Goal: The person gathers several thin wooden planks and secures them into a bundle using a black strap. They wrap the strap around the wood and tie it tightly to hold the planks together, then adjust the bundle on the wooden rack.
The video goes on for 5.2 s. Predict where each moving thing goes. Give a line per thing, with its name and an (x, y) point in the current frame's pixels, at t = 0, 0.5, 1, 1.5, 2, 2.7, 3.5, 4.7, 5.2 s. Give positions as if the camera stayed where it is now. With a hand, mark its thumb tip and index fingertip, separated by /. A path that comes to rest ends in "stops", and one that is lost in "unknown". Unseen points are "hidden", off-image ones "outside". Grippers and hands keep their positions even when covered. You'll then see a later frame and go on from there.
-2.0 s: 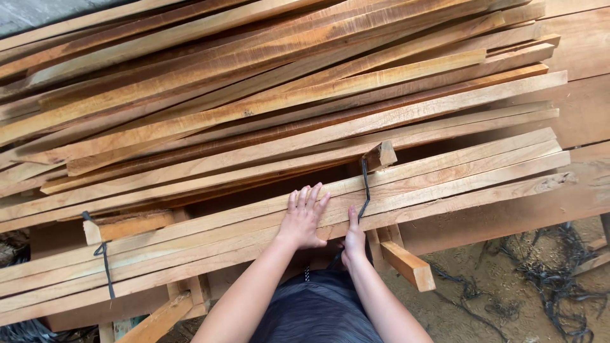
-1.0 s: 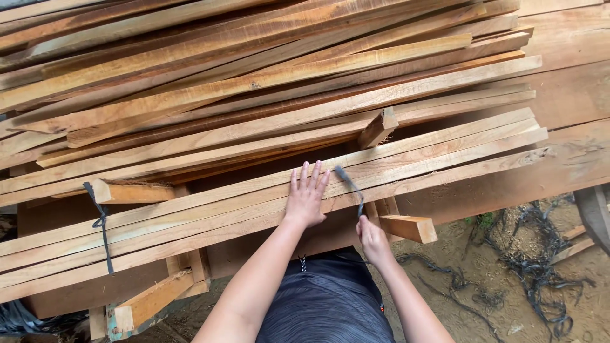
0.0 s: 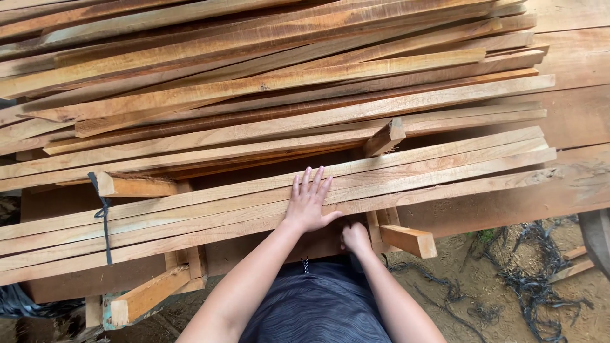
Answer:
black strap: (345, 226) (346, 226) (347, 227) (349, 228) (344, 209) (346, 153) (344, 156) (338, 163) (338, 166)
left hand: (340, 216)/(329, 177) (316, 166)/(309, 175) (327, 175)/(318, 183) (332, 156)/(330, 160) (342, 139)/(343, 145) (334, 155)/(336, 163) (330, 139)/(334, 144) (337, 150)/(336, 161) (336, 152)/(336, 165)
right hand: (341, 231)/(343, 238) (341, 213)/(335, 214) (340, 226)/(335, 231) (343, 233)/(348, 234) (348, 209)/(341, 196) (347, 135)/(336, 145) (346, 163)/(342, 159) (340, 157)/(333, 162) (341, 155)/(336, 162)

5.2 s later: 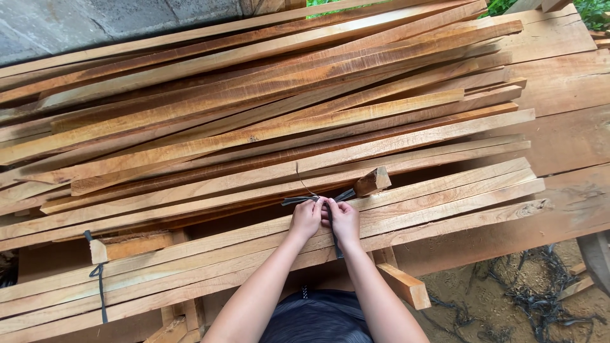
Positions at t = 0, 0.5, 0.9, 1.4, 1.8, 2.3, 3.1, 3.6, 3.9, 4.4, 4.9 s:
left hand: (326, 199)/(327, 211) (327, 202)/(326, 204) (325, 201)/(325, 205) (323, 194)/(322, 199) (321, 193)/(321, 202) (323, 191)/(322, 203) (320, 192)/(326, 202) stops
right hand: (331, 201)/(327, 207) (327, 211)/(334, 206) (334, 212)/(330, 206) (326, 212)/(325, 201) (326, 206)/(323, 208) (327, 223)/(325, 223) stops

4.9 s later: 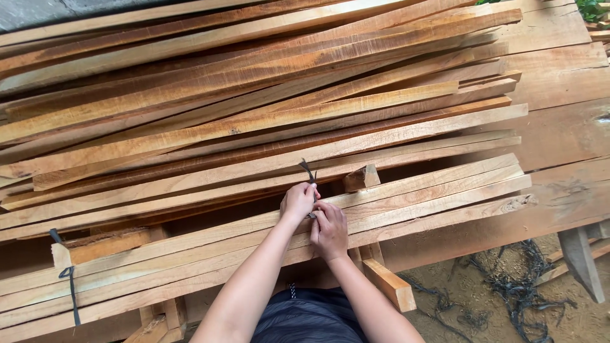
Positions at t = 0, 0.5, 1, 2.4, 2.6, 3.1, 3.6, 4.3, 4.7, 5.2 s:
black strap: (313, 208) (312, 210) (311, 211) (316, 208) (315, 207) (315, 205) (315, 202) (323, 193) (318, 211) (318, 207)
left hand: (314, 187)/(317, 197) (311, 186)/(316, 197) (318, 195)/(315, 206) (325, 202)/(325, 204) (321, 191)/(323, 202) (317, 183)/(321, 198) (314, 189)/(313, 203) stops
right hand: (316, 217)/(312, 215) (313, 218)/(312, 217) (312, 218)/(312, 216) (317, 217)/(315, 218) (317, 214)/(315, 214) (317, 209)/(320, 210) (319, 209)/(322, 210) (322, 198)/(317, 207) (317, 225)/(318, 229) (326, 208)/(318, 207)

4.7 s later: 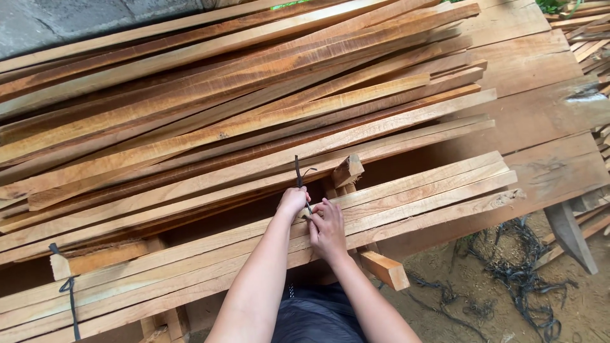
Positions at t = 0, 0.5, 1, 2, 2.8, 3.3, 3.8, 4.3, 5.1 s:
black strap: (309, 208) (308, 203) (308, 214) (314, 220) (314, 220) (313, 214) (313, 223) (311, 209) (315, 215)
left hand: (305, 189)/(311, 201) (305, 189)/(308, 198) (303, 191)/(302, 197) (307, 205)/(306, 203) (310, 207)/(309, 204) (309, 203)/(309, 203) (305, 197)/(305, 199) (308, 189)/(304, 192) (309, 198)/(305, 196)
right hand: (309, 221)/(310, 224) (315, 202)/(308, 202) (300, 204)/(299, 203) (307, 203)/(312, 195) (313, 208)/(315, 211) (301, 213)/(310, 214) (308, 204)/(313, 204) (310, 217)/(315, 226) (312, 194)/(312, 195)

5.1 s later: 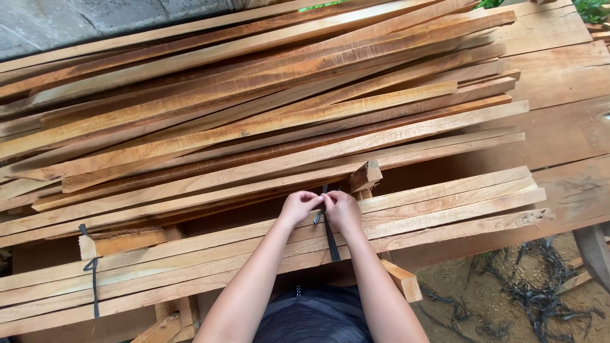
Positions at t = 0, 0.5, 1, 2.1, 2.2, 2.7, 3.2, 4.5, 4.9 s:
bundle of thin wooden planks: (246, 254) (246, 254) (246, 254) (246, 254) (246, 254) (246, 254) (233, 249) (231, 278) (216, 293)
black strap: (326, 219) (330, 221) (323, 208) (323, 208) (323, 208) (323, 208) (323, 208) (348, 263) (335, 262)
left hand: (321, 201)/(317, 199) (326, 209)/(326, 207) (281, 221)/(267, 203) (250, 271)/(242, 234) (250, 271)/(242, 233) (257, 268)/(243, 231) (231, 295)/(233, 299) (242, 301)/(244, 299) (294, 275)/(300, 282)
right hand: (324, 197)/(324, 199) (328, 194)/(325, 196) (316, 230)/(322, 212) (323, 259)/(315, 219) (323, 259)/(315, 219) (264, 262)/(275, 218) (233, 241)/(259, 216) (254, 297)/(249, 258) (325, 280)/(320, 294)

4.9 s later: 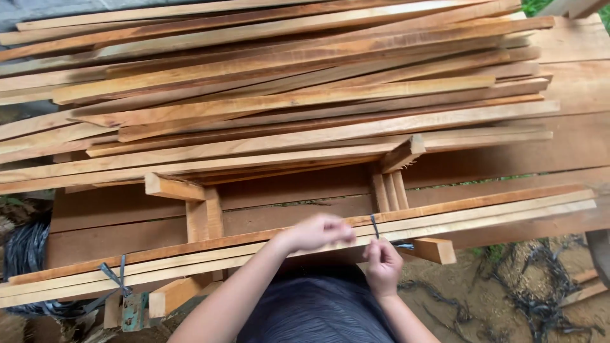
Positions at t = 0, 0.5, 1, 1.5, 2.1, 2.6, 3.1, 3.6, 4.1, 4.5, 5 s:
bundle of thin wooden planks: (267, 249) (282, 241) (284, 242) (275, 245) (275, 237) (277, 240) (273, 240) (274, 239) (275, 237) (271, 227) (273, 226)
black strap: (376, 233) (378, 237) (377, 236) (385, 243) (381, 229) (378, 226) (378, 228) (378, 246) (384, 239) (384, 231) (368, 203)
left hand: (351, 232)/(352, 241) (412, 205)/(385, 214) (414, 206)/(384, 213) (378, 226)/(382, 222) (225, 258)/(237, 244) (207, 233)/(234, 229) (212, 241)/(234, 232) (197, 229)/(219, 236) (229, 226)/(244, 241) (242, 225)/(251, 238) (240, 243)/(254, 232)
right hand: (373, 244)/(367, 256) (421, 203)/(385, 210) (424, 201)/(388, 210) (388, 242)/(362, 269) (225, 240)/(242, 232) (215, 238)/(237, 236) (215, 227)/(230, 229) (295, 214)/(319, 220) (283, 217)/(310, 219) (283, 207)/(309, 203) (289, 209)/(310, 194)

